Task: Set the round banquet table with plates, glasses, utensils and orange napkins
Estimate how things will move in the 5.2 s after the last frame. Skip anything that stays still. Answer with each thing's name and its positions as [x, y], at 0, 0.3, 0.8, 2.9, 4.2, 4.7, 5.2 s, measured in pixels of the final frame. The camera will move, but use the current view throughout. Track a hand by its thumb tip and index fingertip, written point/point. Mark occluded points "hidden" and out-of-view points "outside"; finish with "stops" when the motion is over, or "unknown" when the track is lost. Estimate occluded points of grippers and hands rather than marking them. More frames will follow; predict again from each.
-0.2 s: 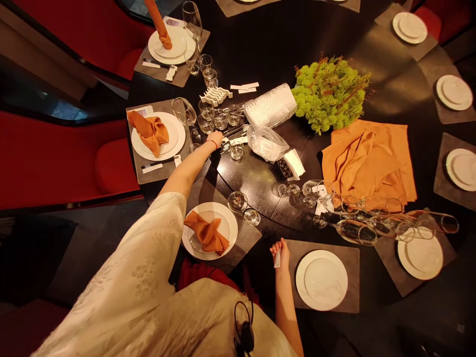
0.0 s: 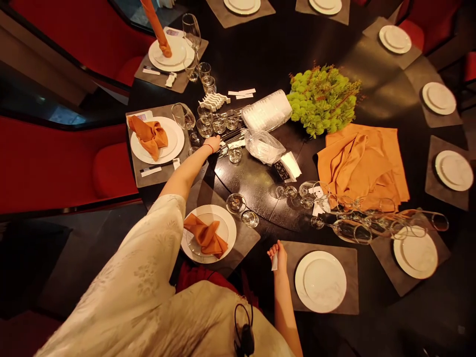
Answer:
white chopstick sleeve: [274, 261] [266, 267] [243, 289] hidden outside hidden hidden
pair of black chopsticks: [229, 140] [227, 146] [201, 211] [252, 248] [222, 334] [229, 288] [227, 282]
gray placemat: [215, 231] [215, 231] [215, 231] [207, 228] [204, 232] stops
left hand: [220, 147]/[218, 140] [218, 152]/[215, 149] [192, 237]/[196, 239] [182, 229]/[180, 230] [220, 309]/[223, 303] [225, 304]/[232, 289] [228, 297]/[233, 275]
right hand: [278, 237]/[279, 249] [268, 245]/[268, 252] [237, 260]/[237, 260] [248, 245]/[246, 245] [222, 309]/[217, 322] [227, 293]/[225, 291] [228, 282]/[223, 285]

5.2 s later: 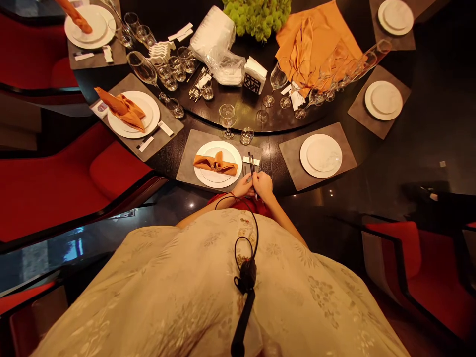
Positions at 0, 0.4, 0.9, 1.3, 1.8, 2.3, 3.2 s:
pair of black chopsticks: [253, 176] [253, 177] [251, 177] [250, 179] [242, 174] stops
left hand: [258, 180]/[255, 174] [258, 183]/[256, 175] [256, 183]/[253, 175] [244, 177]/[250, 178] [231, 170]/[238, 173] [238, 172]/[238, 175] [241, 172]/[239, 177]
right hand: [254, 173]/[252, 180] [255, 174]/[253, 182] [253, 173]/[251, 180] [249, 179]/[245, 177] [240, 180]/[243, 182] [240, 168]/[242, 176] [246, 181]/[246, 182]

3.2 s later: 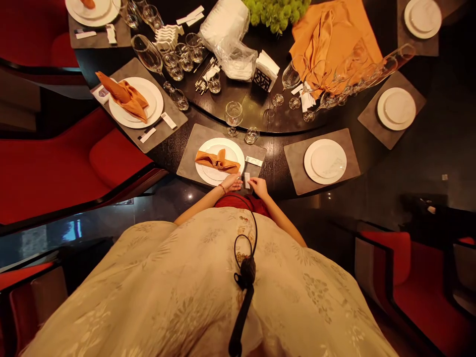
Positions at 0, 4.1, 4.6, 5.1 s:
large dark turntable: [271, 22] outside outside outside
left hand: [243, 172]/[241, 177] [192, 167]/[186, 157] [190, 86]/[188, 82] [194, 92]/[195, 88]
right hand: [248, 181]/[247, 182] [289, 126]/[283, 133] [298, 126]/[295, 132] [298, 138]/[295, 138]

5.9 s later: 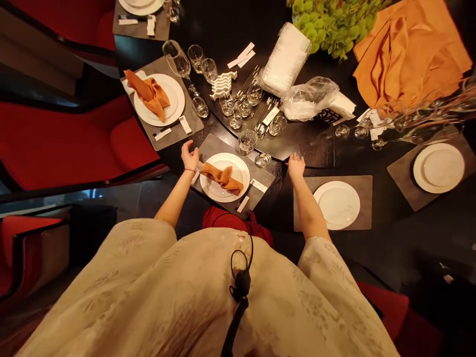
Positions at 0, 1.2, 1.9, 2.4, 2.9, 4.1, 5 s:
large dark turntable: [324, 38] [221, 127] stops
red armchair with black frame: hidden outside outside outside outside [102, 280] [181, 236]
right hand: [287, 163]/[291, 155] [221, 238]/[219, 232] unknown

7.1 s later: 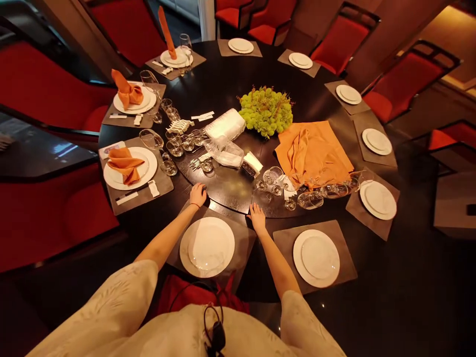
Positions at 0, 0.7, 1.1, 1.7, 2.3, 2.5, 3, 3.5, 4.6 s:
clear stemmed glass: [272, 179] [253, 199] [237, 216] [224, 211] stops
small clear glass: [207, 167] [207, 167] [207, 167] [207, 167] [225, 176] [230, 190] [236, 217] stops
small flat white packet: [205, 157] [205, 157] [205, 157] [205, 157] [205, 157] [205, 157] [224, 166] [183, 224] [240, 246]
left hand: [205, 191]/[206, 185] [206, 199]/[215, 192] [210, 200]/[222, 196] [218, 203]/[230, 201] [200, 205]/[207, 204] [206, 194]/[212, 192] [225, 175]/[220, 171] [190, 224]/[191, 223] [183, 231]/[185, 231]

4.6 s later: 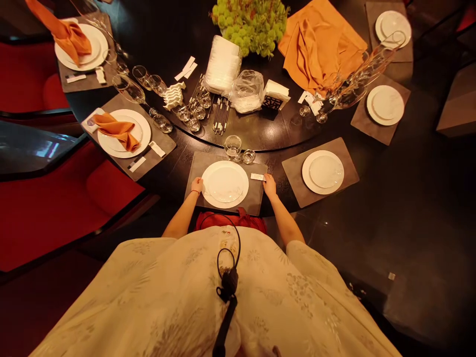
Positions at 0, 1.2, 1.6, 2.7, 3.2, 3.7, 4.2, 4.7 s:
pair of black chopsticks: hidden hidden hidden [214, 97] [214, 89] [204, 79] [235, 149] [256, 195]
white chopstick sleeve: hidden hidden hidden [198, 73] [198, 73] [200, 67] [226, 156] [229, 208]
left hand: [203, 181]/[204, 181] [209, 183]/[203, 184] [175, 108]/[177, 106] [210, 102]/[208, 99] [219, 88]/[215, 90] [210, 76]/[209, 81] [242, 156]/[237, 166] [233, 201]/[230, 208]
right hand: [265, 182]/[262, 175] [242, 186]/[244, 191] [271, 145]/[273, 147] [289, 141]/[296, 141] [298, 135]/[305, 139] [299, 134]/[306, 138] [244, 142]/[238, 139] [261, 191]/[260, 190]

